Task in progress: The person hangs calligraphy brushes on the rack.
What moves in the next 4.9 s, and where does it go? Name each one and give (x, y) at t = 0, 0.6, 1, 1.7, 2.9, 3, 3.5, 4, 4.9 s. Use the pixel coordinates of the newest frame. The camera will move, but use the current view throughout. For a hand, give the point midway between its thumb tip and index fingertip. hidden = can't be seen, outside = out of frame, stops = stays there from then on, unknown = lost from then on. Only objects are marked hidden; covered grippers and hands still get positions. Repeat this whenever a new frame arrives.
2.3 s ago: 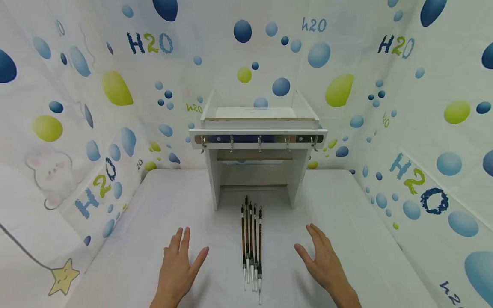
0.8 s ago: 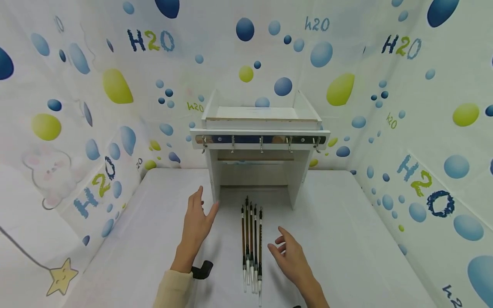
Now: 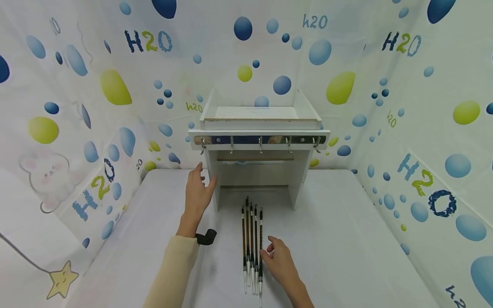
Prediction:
brown calligraphy brush: (260, 250) (260, 250) (260, 250) (260, 250) (283, 225) (288, 218) (301, 207) (307, 202) (307, 198)
right hand: (259, 244) (257, 249) (255, 251) (254, 254) (276, 232) (280, 229) (293, 217) (297, 214) (299, 211)

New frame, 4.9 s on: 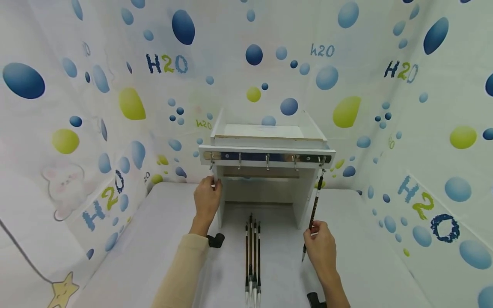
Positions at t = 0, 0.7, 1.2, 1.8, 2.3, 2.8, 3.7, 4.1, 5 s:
brown calligraphy brush: (313, 215) (312, 210) (313, 207) (313, 204) stops
right hand: (304, 227) (303, 220) (304, 217) (304, 215) (306, 212) (299, 217) (260, 246) (256, 253) (255, 259)

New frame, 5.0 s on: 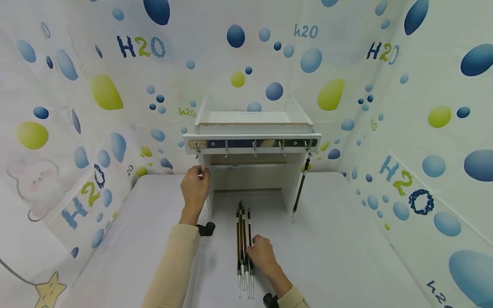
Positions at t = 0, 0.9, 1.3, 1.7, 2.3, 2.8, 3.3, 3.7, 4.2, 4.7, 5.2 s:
dark brown calligraphy brush: (250, 247) (255, 237) (258, 225) (263, 215) (270, 205) (276, 204) (277, 204) (277, 204) (278, 203) stops
right hand: (245, 246) (249, 236) (252, 226) (256, 219) (264, 211) (269, 210) (270, 209) (271, 207) (272, 207) (274, 206) (276, 205)

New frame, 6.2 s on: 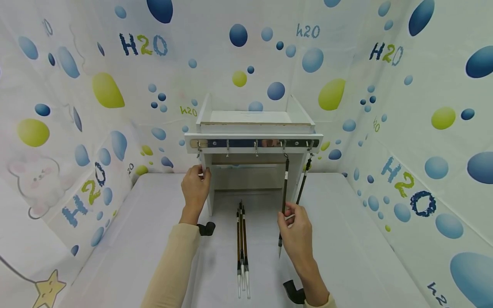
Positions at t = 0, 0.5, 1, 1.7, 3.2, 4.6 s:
dark brown calligraphy brush: (283, 204) (284, 204) (283, 203) (281, 197) (279, 183) (278, 185)
right hand: (276, 209) (277, 208) (276, 207) (274, 205) (271, 194) (245, 234)

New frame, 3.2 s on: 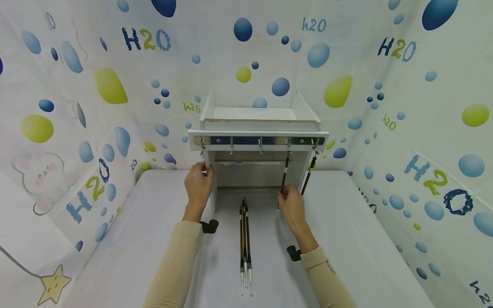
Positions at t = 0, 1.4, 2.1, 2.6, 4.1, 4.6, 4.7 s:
reddish-brown calligraphy brush: (248, 244) (248, 244) (248, 243) (248, 243) (255, 215) (256, 207) (257, 205)
right hand: (275, 193) (248, 232) (243, 240) (242, 243) (248, 219) (250, 214) (251, 213)

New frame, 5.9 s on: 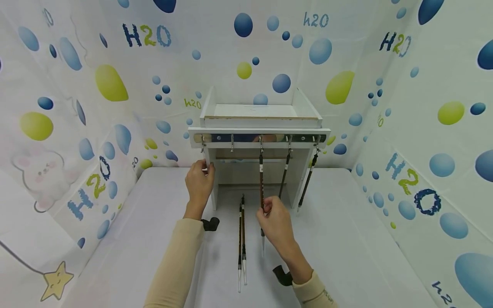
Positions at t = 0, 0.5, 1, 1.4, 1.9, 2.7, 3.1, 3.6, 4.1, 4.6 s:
reddish-brown calligraphy brush: (262, 201) (262, 198) (260, 190) (260, 184) stops
right hand: (255, 207) (256, 206) (254, 200) (253, 196) (251, 193) (260, 183) (293, 149) (321, 127) stops

